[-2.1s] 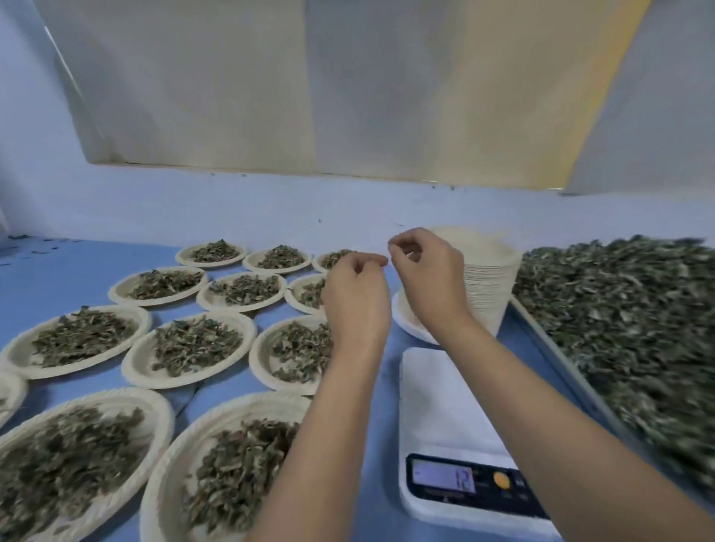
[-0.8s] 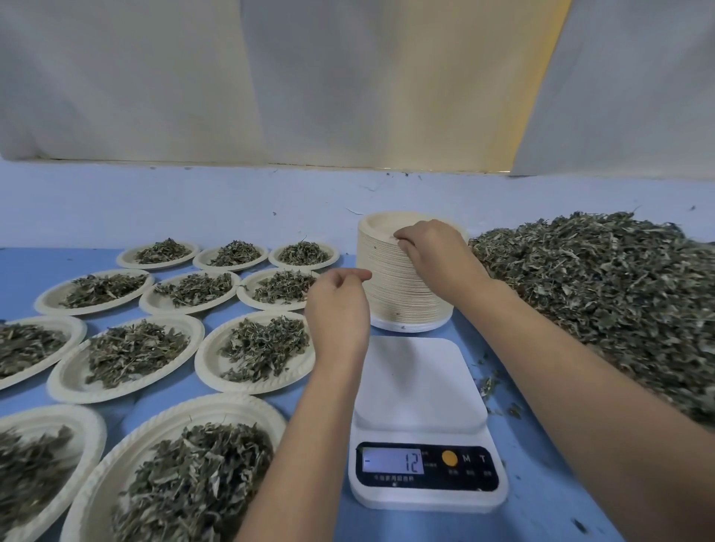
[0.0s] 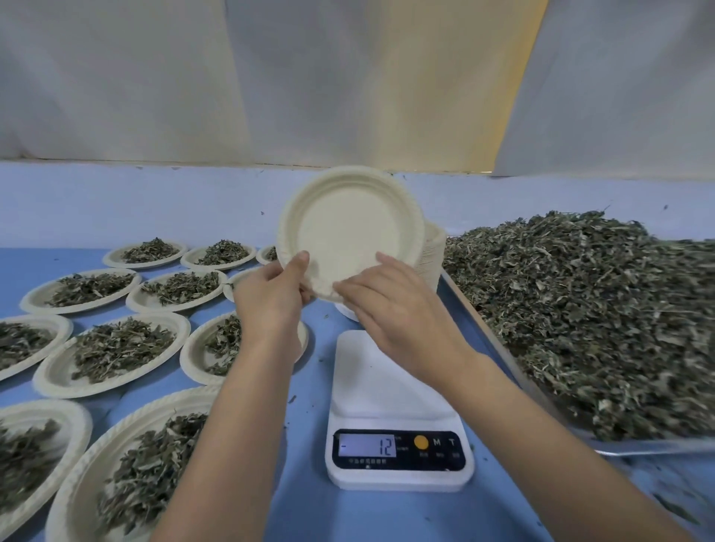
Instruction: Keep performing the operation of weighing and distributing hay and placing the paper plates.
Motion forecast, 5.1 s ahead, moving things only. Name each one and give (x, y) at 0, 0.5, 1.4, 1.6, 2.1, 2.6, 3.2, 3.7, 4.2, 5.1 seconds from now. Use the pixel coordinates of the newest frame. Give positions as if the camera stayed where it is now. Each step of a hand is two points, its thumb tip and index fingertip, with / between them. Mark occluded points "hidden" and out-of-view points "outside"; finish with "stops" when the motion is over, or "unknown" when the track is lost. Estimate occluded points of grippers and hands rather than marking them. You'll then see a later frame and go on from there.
beige paper plate: (351, 232) (384, 326) (392, 364) stops
handful of dried hay: hidden hidden hidden hidden hidden hidden hidden (501, 312) (504, 299) (386, 355)
left hand: (304, 254)/(310, 268) (314, 282)/(322, 313) (306, 296)/(324, 304) (353, 294)/(376, 297) (439, 295)/(469, 303) (431, 292)/(461, 297) (416, 284)/(445, 291) (402, 281)/(429, 286) (387, 273)/(414, 276) (364, 268)/(391, 268)
right hand: (358, 299)/(346, 282) (444, 294)/(429, 316) (495, 311)/(480, 310) (523, 350)/(541, 335) (492, 340)/(496, 317) (532, 335)/(527, 367) (477, 320)/(468, 301) (501, 326)/(495, 322) (518, 261)/(502, 257) (396, 278)/(380, 295)

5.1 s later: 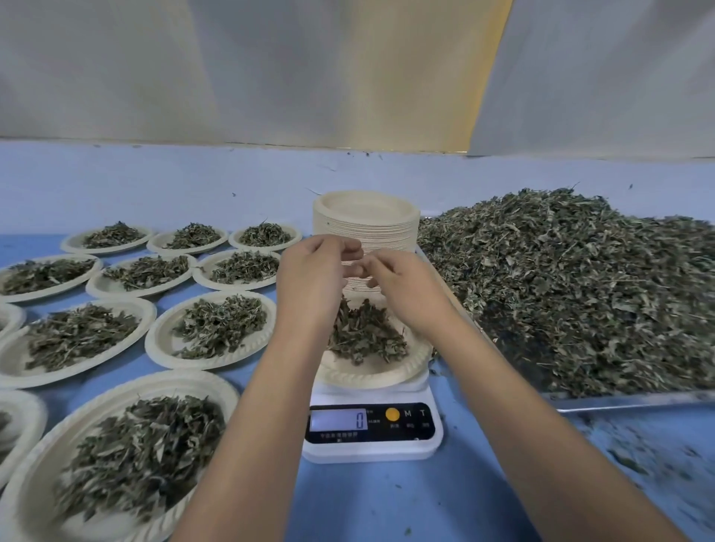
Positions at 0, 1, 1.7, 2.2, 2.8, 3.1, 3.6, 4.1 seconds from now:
small handful of dried hay: hidden hidden hidden (474, 291) (354, 256) (354, 280) (365, 272) (383, 249)
left hand: (333, 244)/(360, 243) (388, 259)/(413, 261) (385, 262)/(409, 264) (378, 258)/(402, 260) (295, 242)/(326, 238) (297, 238)/(327, 235) (296, 241)/(324, 238) (303, 244)/(331, 241)
right hand: (368, 255)/(352, 273) (470, 298)/(473, 300) (454, 301)/(450, 295) (480, 295)/(469, 286) (345, 252)/(342, 253) (345, 267)/(348, 284) (357, 244)/(338, 258) (382, 234)/(366, 257)

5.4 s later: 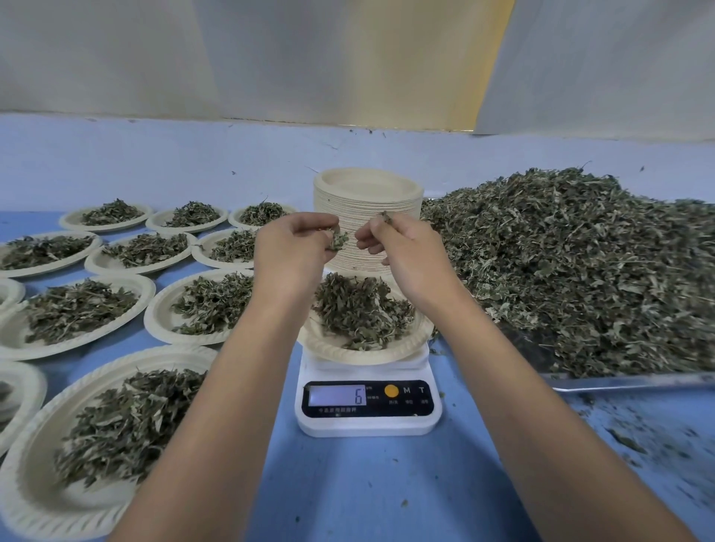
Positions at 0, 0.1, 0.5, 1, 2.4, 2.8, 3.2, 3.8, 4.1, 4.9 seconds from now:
small handful of dried hay: (350, 236) (344, 238) (345, 267) (362, 299) hidden hidden hidden hidden hidden hidden
pinch of dried hay: hidden hidden hidden hidden (475, 282) (476, 277) (471, 290) (358, 275) (354, 293) hidden
left hand: (325, 231)/(339, 218) (325, 233)/(339, 217) (337, 234)/(354, 229) (344, 224)/(371, 222) (382, 233)/(405, 233) (377, 230)/(402, 228) (374, 229)/(399, 227) (312, 223)/(336, 218) (287, 232)/(309, 226) (285, 268)/(285, 270)
right hand: (374, 218)/(355, 236) (366, 225)/(354, 237) (367, 217)/(345, 237) (443, 236)/(427, 219) (480, 270)/(467, 269) (481, 268)/(469, 270) (481, 287)/(467, 281) (346, 233)/(330, 238) (369, 228)/(361, 207) (416, 268)/(407, 255)

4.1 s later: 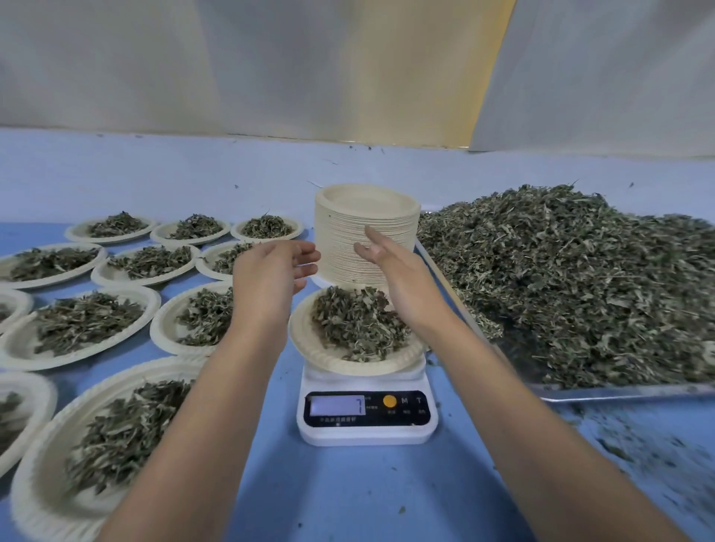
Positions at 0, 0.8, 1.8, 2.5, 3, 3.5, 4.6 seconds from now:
beige paper plate: (357, 329) (359, 328) (228, 270) (41, 211) (20, 222) (6, 229) (23, 228)
handful of dried hay: (357, 324) (361, 324) (238, 267) (59, 213) (32, 221) (12, 228) (23, 223)
left hand: (290, 248)/(312, 243) (287, 282)/(286, 283) (163, 269)/(157, 251) (4, 230)/outside unknown
right hand: (369, 244)/(361, 223) (413, 282)/(405, 269) (289, 263)/(282, 267) (129, 211)/(137, 222) (104, 218)/(104, 225) (112, 210)/(102, 208) (126, 184)/(111, 179)

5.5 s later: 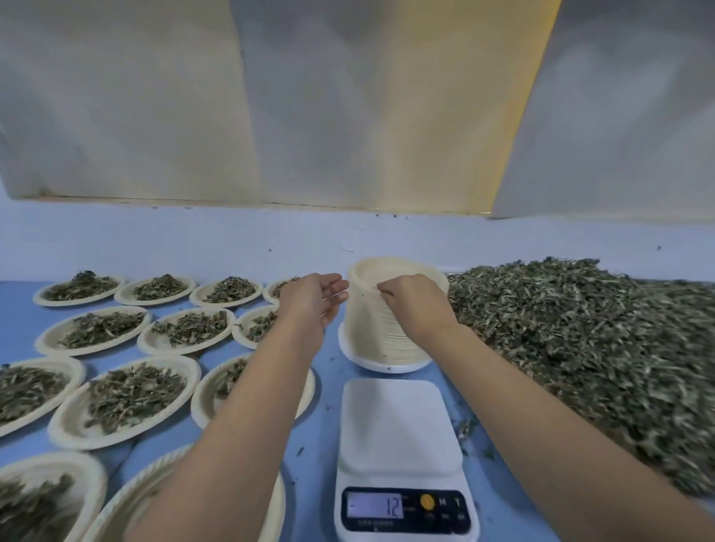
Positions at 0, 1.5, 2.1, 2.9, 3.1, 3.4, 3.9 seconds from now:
beige paper plate: (398, 276) (392, 374) (389, 415) stops
left hand: (322, 286)/(340, 278) (334, 374)/(333, 366) (299, 376)/(323, 403) (420, 348)/(448, 358) (437, 341)/(466, 349) (437, 345)/(465, 355) (431, 337)/(454, 346)
right hand: (394, 292)/(385, 295) (451, 351)/(432, 346) (451, 387)/(469, 400) (509, 396)/(499, 376) (492, 362)/(484, 336) (482, 346)/(489, 327) (487, 336)/(488, 314)

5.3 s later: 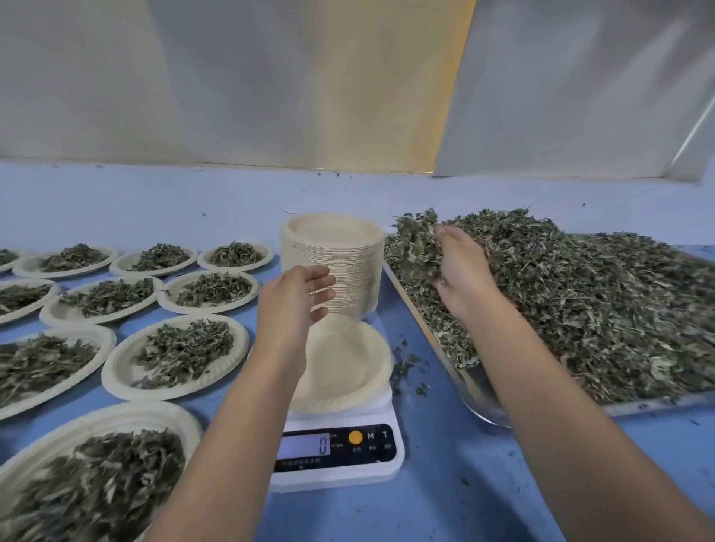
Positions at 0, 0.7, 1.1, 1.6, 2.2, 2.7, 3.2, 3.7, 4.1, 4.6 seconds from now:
large handful of dried hay: (418, 247) (314, 329) (326, 319) (333, 303) (339, 285) (327, 293) (331, 292) (340, 283) (331, 284) (338, 282)
left hand: (306, 275)/(330, 268) (251, 283)/(269, 267) (253, 284)/(271, 269) (255, 286)/(274, 272) (263, 289)/(283, 278) (260, 290)/(277, 278) stops
right hand: (435, 228)/(425, 222) (324, 317)/(308, 308) (311, 312)/(307, 291) (328, 273)/(314, 267) (337, 266)/(325, 255) (319, 274)/(304, 277) (323, 272)/(307, 274) (333, 263)/(316, 259) (322, 262)/(301, 265) (330, 266)/(308, 265)

